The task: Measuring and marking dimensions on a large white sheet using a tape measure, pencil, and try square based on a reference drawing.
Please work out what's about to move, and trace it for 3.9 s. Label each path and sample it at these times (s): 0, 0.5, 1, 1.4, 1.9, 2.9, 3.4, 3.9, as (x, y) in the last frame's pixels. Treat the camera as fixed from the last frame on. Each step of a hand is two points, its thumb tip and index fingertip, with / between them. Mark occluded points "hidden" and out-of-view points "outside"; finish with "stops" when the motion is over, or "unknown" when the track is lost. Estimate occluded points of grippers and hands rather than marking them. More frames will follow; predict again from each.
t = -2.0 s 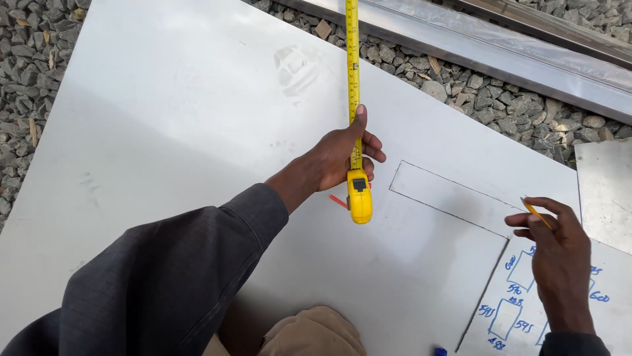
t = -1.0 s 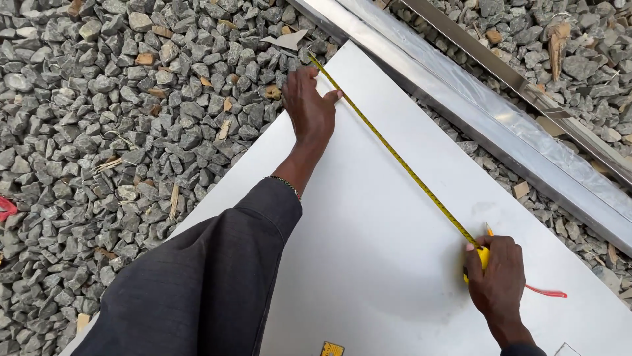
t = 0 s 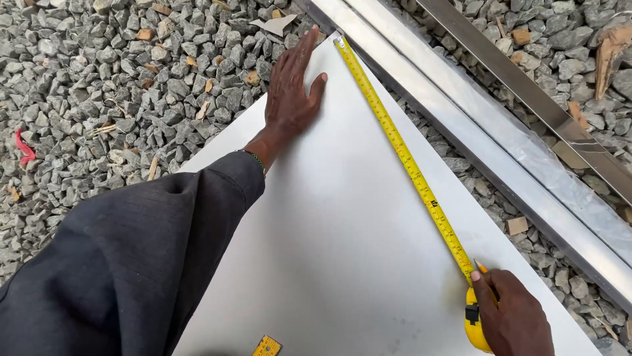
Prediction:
yellow tape measure: (477, 318) (494, 294) (477, 282) (497, 290) (531, 349) outside outside outside
orange pencil: (481, 267) (498, 247) (505, 247) (543, 264) (575, 322) outside outside outside
left hand: (320, 78)/(309, 29) (318, 76)/(314, 44) (320, 69)/(316, 40) (317, 65)/(318, 41) (318, 38)/(316, 43) (410, 140)/(420, 133) (464, 201)/(455, 195) (453, 192)/(448, 186)
right hand: (474, 269)/(480, 290) (490, 254)/(497, 282) (487, 258)/(494, 271) (511, 273)/(525, 276) (548, 326)/(555, 332) outside outside outside

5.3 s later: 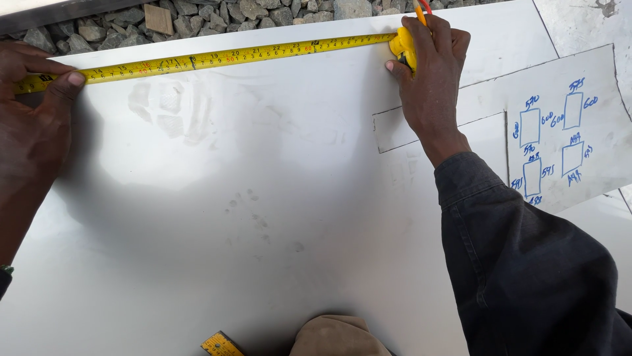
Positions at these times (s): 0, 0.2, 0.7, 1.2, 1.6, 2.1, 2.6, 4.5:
yellow tape measure: (404, 48) (402, 48) (395, 46) (397, 38) (427, 38) (436, 39) (442, 32) (393, 35)
orange pencil: (421, 15) (420, 14) (422, 8) (423, 0) (455, 8) (462, 7) (466, 2) (409, 1)
left hand: (73, 72)/(65, 69) (75, 72)/(64, 68) (76, 67)/(68, 71) (73, 63)/(66, 62) (76, 66)/(66, 66) (62, 70)/(76, 58) (175, 51)/(173, 45) (51, 68)/outside
right hand: (389, 64)/(406, 21) (389, 63)/(401, 27) (387, 62)/(402, 23) (389, 56)/(406, 13) (420, 58)/(435, 19) (430, 57)/(443, 17) (426, 53)/(443, 17) (398, 33)/(395, 20)

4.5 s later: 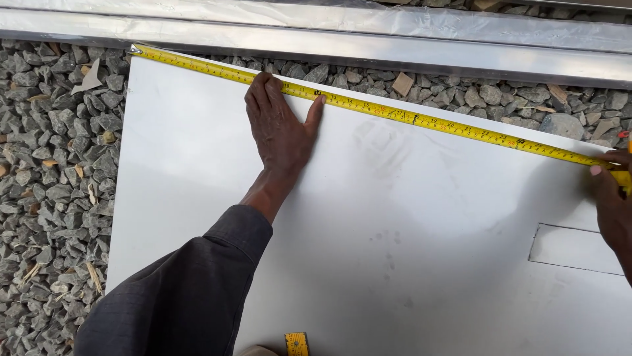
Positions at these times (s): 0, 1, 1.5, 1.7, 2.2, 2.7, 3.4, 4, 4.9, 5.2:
yellow tape measure: (621, 180) outside outside outside (623, 185) (611, 182) (622, 181) (605, 177) (603, 174) (601, 172)
orange pencil: (629, 146) outside (610, 128) (561, 115) (550, 118) (543, 115) (557, 136) (519, 145) stops
left hand: (320, 96)/(279, 83) (328, 98)/(287, 91) (331, 97)/(290, 93) (331, 95)/(290, 91) (331, 96)/(290, 90) (306, 85)/(286, 85) (325, 93)/(281, 81) (329, 88)/(285, 84) stops
right hand: (601, 167)/(602, 156) outside (563, 161)/(583, 139) (521, 140)/(538, 135) (525, 146)/(535, 140) (525, 146)/(521, 133) (568, 128)/(544, 124) (514, 137)/(499, 136) (512, 138)/(499, 136) (517, 141)/(500, 148)

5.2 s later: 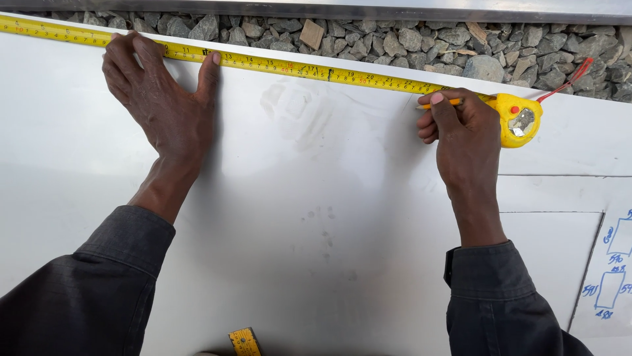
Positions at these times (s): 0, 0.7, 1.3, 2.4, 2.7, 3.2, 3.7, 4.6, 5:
yellow tape measure: (517, 120) (497, 116) (463, 103) (452, 103) (466, 114) (495, 108) (494, 106) stops
orange pencil: (440, 103) (436, 104) (467, 76) (449, 68) (483, 83) (448, 99) (438, 98) (438, 96) (434, 100)
left hand: (216, 49)/(157, 54) (219, 50)/(156, 49) (218, 49)/(157, 45) (375, 75)/(370, 81) stops
right hand: (436, 94)/(421, 105) (426, 106)/(414, 116) (435, 88)/(443, 67) (430, 98)/(426, 88) (460, 74)/(470, 61) (437, 92)/(432, 95) (430, 101)/(422, 95) (430, 97)/(421, 95) (433, 106)/(416, 103)

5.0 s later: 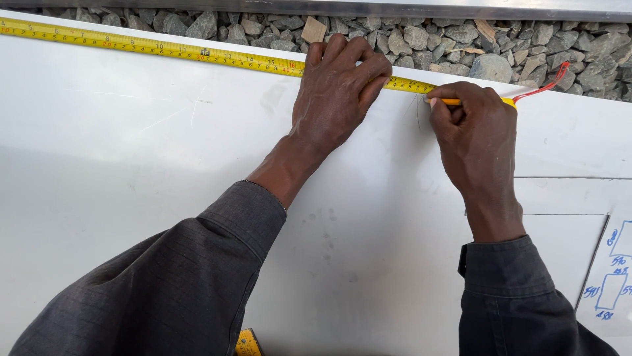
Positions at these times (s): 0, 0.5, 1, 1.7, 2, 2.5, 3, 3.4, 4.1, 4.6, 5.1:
yellow tape measure: (509, 104) (478, 116) (462, 127) (349, 352) outside (380, 346) (376, 330) (367, 332) (355, 335) (360, 336) (354, 334)
orange pencil: (447, 101) (503, 61) (451, 99) (356, 306) (342, 317) (411, 286) (398, 297) (395, 299) (387, 294) (429, 179) (423, 89)
left hand: (385, 72)/(383, 77) (385, 73)/(382, 76) (365, 94)/(379, 93) (395, 116)/(395, 98) (434, 44)/(417, 2) (436, 56)/(431, 54) (437, 47)/(430, 46) (436, 50)/(432, 49) (434, 49)/(425, 51) stops
right hand: (446, 107)/(428, 103) (465, 101)/(483, 72) (447, 119)/(450, 114) (360, 316)/(351, 318) (347, 322)/(340, 320) (391, 295)/(398, 285) (352, 314)/(390, 306) (347, 312)/(385, 306) (358, 307)/(372, 307) (433, 189)/(443, 166) (427, 99)/(421, 97)

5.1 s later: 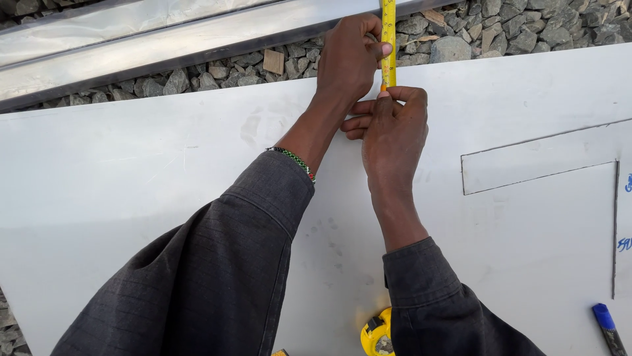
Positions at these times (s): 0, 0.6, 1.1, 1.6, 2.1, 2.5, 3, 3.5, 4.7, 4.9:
yellow tape measure: (377, 334) (376, 332) (383, 331) (374, 330) (370, 332) (380, 331) (383, 329) (388, 330) (416, 333) (413, 324)
orange pencil: (383, 88) (382, 89) (382, 99) (383, 85) (382, 88) (357, 107) (425, 108) (415, 174) (436, 215) (430, 213)
left hand: (385, 46)/(378, 51) (386, 49)/(378, 51) (385, 49)/(378, 51) (386, 49)/(380, 49) (387, 48)/(379, 49) (387, 50)/(380, 49) (385, 48)/(378, 49) (387, 49)/(383, 50) (395, 50)/(391, 53) (389, 47)/(388, 48)
right hand: (389, 96)/(383, 96) (383, 91)/(379, 95) (398, 97)/(387, 100) (393, 90)/(381, 90) (390, 93)/(381, 94) (368, 100)/(356, 110) (432, 124)/(415, 113) (387, 180)/(397, 167) (429, 231)/(425, 221) (423, 229)/(421, 219)

